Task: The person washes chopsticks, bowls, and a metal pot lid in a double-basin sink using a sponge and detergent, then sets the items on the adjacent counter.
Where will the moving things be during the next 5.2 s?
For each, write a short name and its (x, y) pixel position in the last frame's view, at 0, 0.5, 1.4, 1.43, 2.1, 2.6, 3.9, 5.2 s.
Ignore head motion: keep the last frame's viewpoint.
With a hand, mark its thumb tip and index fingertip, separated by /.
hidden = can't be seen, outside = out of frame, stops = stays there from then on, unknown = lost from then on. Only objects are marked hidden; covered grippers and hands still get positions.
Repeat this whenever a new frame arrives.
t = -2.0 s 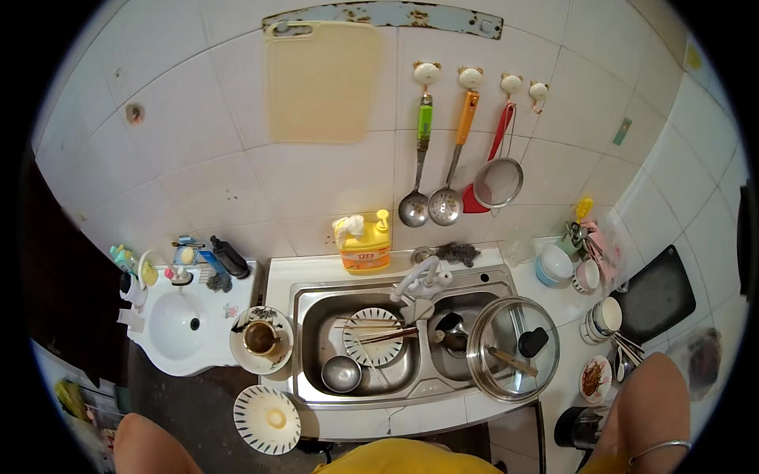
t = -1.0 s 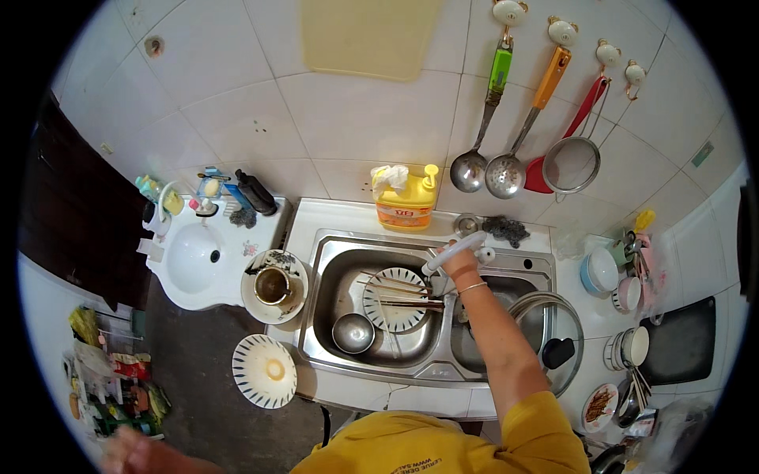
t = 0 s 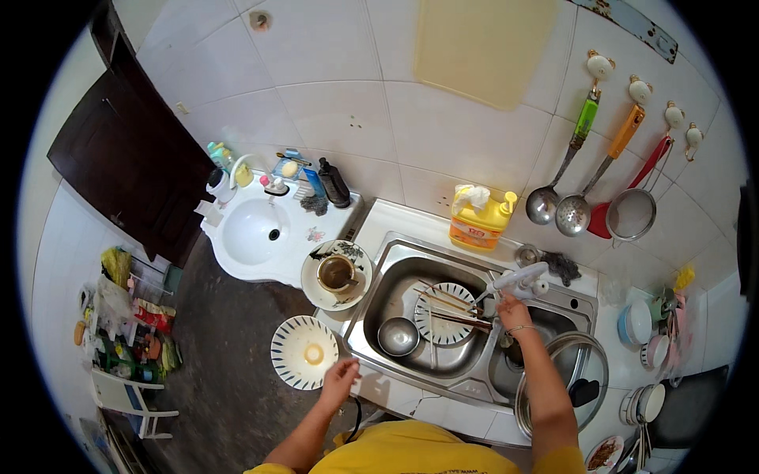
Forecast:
bundle of chopsticks: (457, 314) (457, 314) (457, 314) (457, 314) (457, 314) (457, 314) (441, 310) (442, 320)
striped white bowl with yellow residue: (305, 352) (305, 352) (305, 352) (305, 352) (309, 345) (338, 287) stops
dirty white dish holding a brown cup: (337, 275) (334, 276) (361, 226) stops
left hand: (356, 366)/(358, 361) (309, 295)/(314, 290) (330, 258)/(331, 257) (322, 265)/(322, 263) (298, 367)/(304, 369) (325, 310)/(330, 311) (373, 360)/(377, 363) (403, 328)/(405, 331)
right hand: (498, 306)/(501, 293) (487, 299)/(480, 297) (480, 307)/(474, 306) (479, 307)/(472, 306) (472, 312)/(466, 313) (487, 323)/(480, 322) (451, 324)/(455, 324) (437, 319)/(432, 321)

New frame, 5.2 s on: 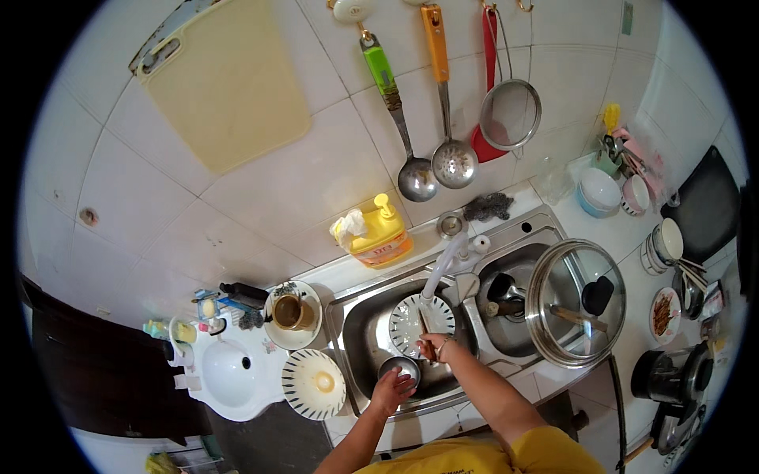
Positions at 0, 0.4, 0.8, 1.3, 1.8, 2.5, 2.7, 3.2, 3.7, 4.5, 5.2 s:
bundle of chopsticks: (426, 332) (447, 336) (429, 338) (418, 325) (419, 336) (422, 343) (433, 362) (430, 341) (425, 340) (424, 329) (437, 349)
gray dishcloth: (464, 287) (464, 287) (464, 287) (464, 287) (446, 300) (415, 349) (434, 311) (428, 348) (423, 342) (417, 347) (437, 306)
left hand: (395, 370)/(401, 369) (424, 353)/(432, 353) (438, 371)/(441, 373) (434, 362)/(437, 360) (428, 369)/(431, 371) (431, 371)/(435, 378) (439, 386)/(441, 389) (434, 375)/(429, 378) (423, 372)/(431, 377) (424, 367)/(426, 374) (439, 377)/(443, 382)
right hand: (420, 335)/(418, 340) (443, 341)/(443, 344) (423, 353)/(425, 354) (439, 308)/(447, 315) (446, 314)/(451, 308) (416, 321)/(411, 330) (441, 288)/(435, 292) (423, 323)/(420, 330) (421, 316)/(416, 322) (420, 329)/(410, 332) (439, 286)/(434, 290)

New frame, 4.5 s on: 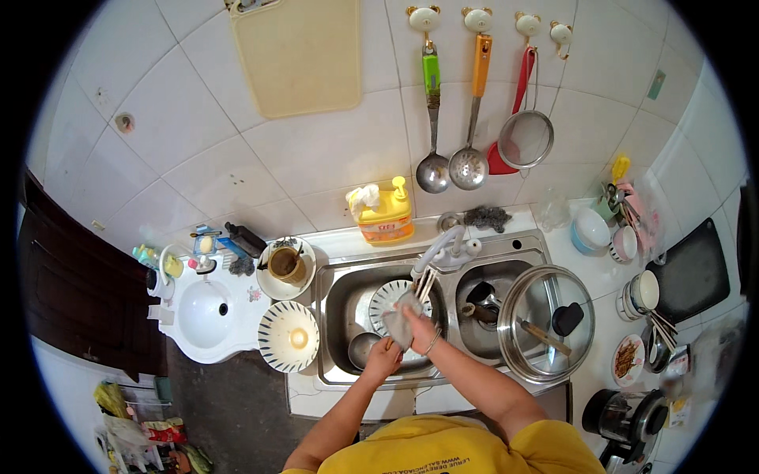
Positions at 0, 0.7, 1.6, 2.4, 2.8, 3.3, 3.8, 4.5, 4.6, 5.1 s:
bundle of chopsticks: (412, 306) (418, 326) (412, 318) (416, 319) (420, 296) (422, 315) (426, 307) (407, 295) (412, 297) (409, 310)
gray dishcloth: (401, 320) (428, 289) (436, 287) (434, 296) (405, 331) (449, 339) (413, 321) (418, 303) (423, 307) (426, 283)
left hand: (401, 341)/(400, 349) (413, 353)/(415, 359) (402, 341)/(394, 332) (400, 340)/(399, 356) (402, 340)/(406, 345) (411, 312)/(413, 296) (403, 320)/(394, 318) (408, 318)/(415, 326) (412, 321)/(419, 328) (408, 330)/(414, 339)
right hand: (406, 306)/(397, 307) (435, 272)/(429, 276) (445, 276)/(439, 277) (441, 281)/(434, 283) (406, 315)/(401, 316) (431, 331)/(435, 325) (412, 315)/(412, 309) (427, 293)/(419, 291) (426, 297)/(423, 293) (413, 277)/(405, 283)

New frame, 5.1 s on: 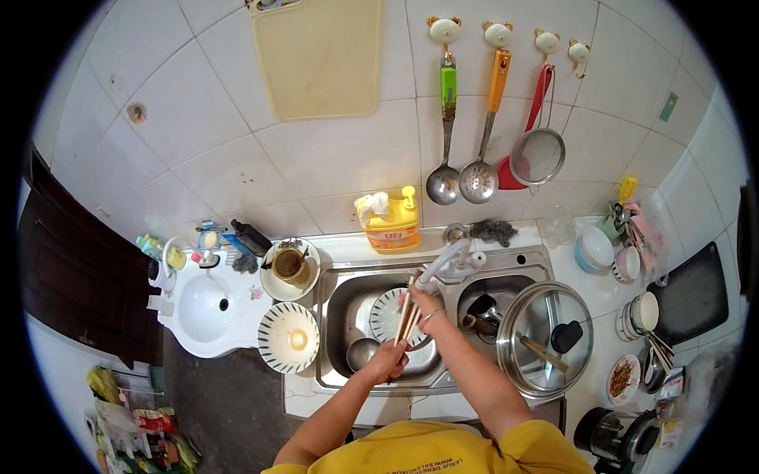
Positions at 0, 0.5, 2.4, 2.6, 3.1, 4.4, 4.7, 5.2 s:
bundle of chopsticks: (406, 320) (412, 325) (387, 319) (396, 321) (399, 321) (416, 323) stops
gray dishcloth: (423, 294) (434, 289) (399, 369) (408, 375) (414, 316) (436, 289) (429, 287) (429, 296)
left hand: (404, 340)/(409, 349) (398, 351)/(403, 356) (377, 338)/(373, 336) (381, 337)/(377, 334) (405, 329)/(405, 331) (410, 357)/(402, 359) (409, 354)/(407, 361) (416, 352)/(414, 359)
right hand: (410, 288)/(403, 294) (427, 282)/(422, 285) (399, 355)/(394, 359) (401, 365)/(403, 368) (416, 320)/(416, 315) (438, 274)/(432, 279) (432, 279)/(428, 283) (427, 289)/(422, 294)

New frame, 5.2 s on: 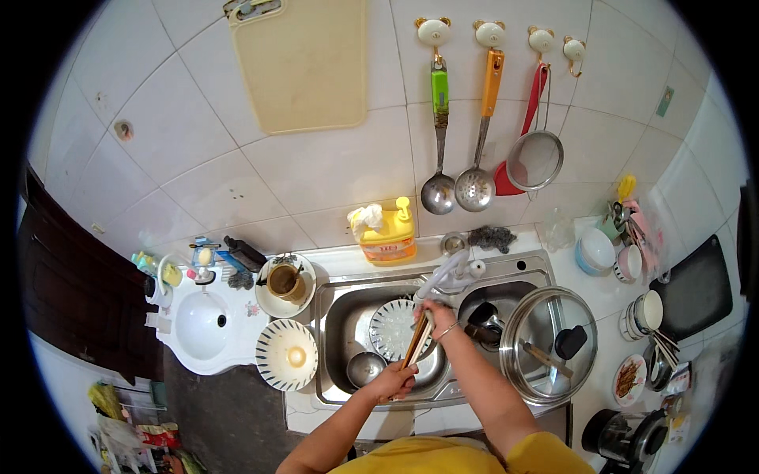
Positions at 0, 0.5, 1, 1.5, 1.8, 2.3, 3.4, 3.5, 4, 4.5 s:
bundle of chopsticks: (417, 339) (416, 339) (422, 335) (433, 341) (427, 342) (419, 320) (410, 324) (412, 325) (411, 329) (413, 358)
gray dishcloth: (427, 308) (426, 313) (422, 363) (444, 334) (441, 327) (417, 328) (410, 347) (417, 340) (414, 352) (416, 339)
left hand: (416, 366)/(415, 374) (413, 369)/(410, 376) (411, 368)/(404, 348) (412, 327)/(416, 321) (389, 335)/(385, 331) (419, 350)/(412, 348) (401, 341)/(402, 355) (402, 347)/(402, 359) (419, 369)/(415, 376) (425, 358)/(424, 358)
right hand: (424, 301)/(419, 307) (430, 294)/(419, 306) (416, 346)/(425, 353) (434, 355)/(450, 355) (440, 313)/(432, 326) (407, 317)/(406, 318) (406, 324)/(399, 327) (412, 317)/(405, 320) (408, 328)/(400, 334) (414, 308)/(410, 317)

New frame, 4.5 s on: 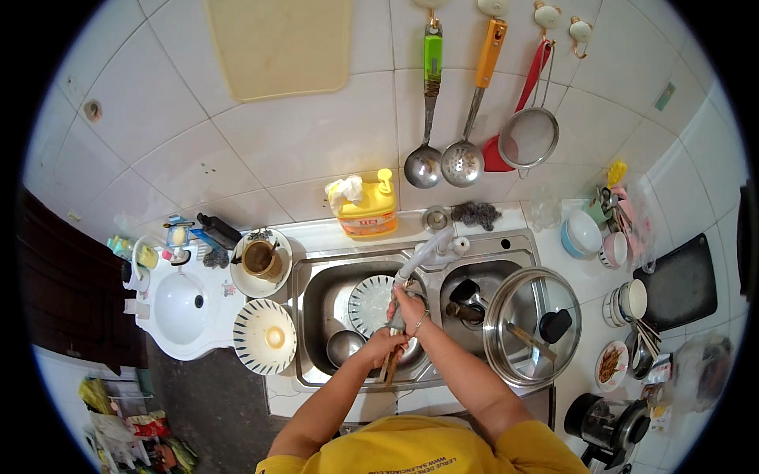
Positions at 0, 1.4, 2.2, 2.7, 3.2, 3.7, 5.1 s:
bundle of chopsticks: (396, 338) (391, 316) (392, 310) (404, 302) (395, 316) (424, 318) (402, 349)
gray dishcloth: (398, 318) (431, 283) hidden hidden (432, 282) stops
left hand: (408, 338)/(407, 338) (400, 321)/(401, 321) (362, 328)/(385, 335) (369, 313)/(376, 311) (371, 309)/(383, 310) (383, 316)/(392, 318) (397, 306)/(401, 319)
right hand: (397, 285)/(392, 295) (426, 261)/(424, 248) (421, 262)/(414, 264) (426, 273)/(413, 273) (408, 312)/(411, 309) (441, 311)/(440, 316) (405, 371)/(400, 385)

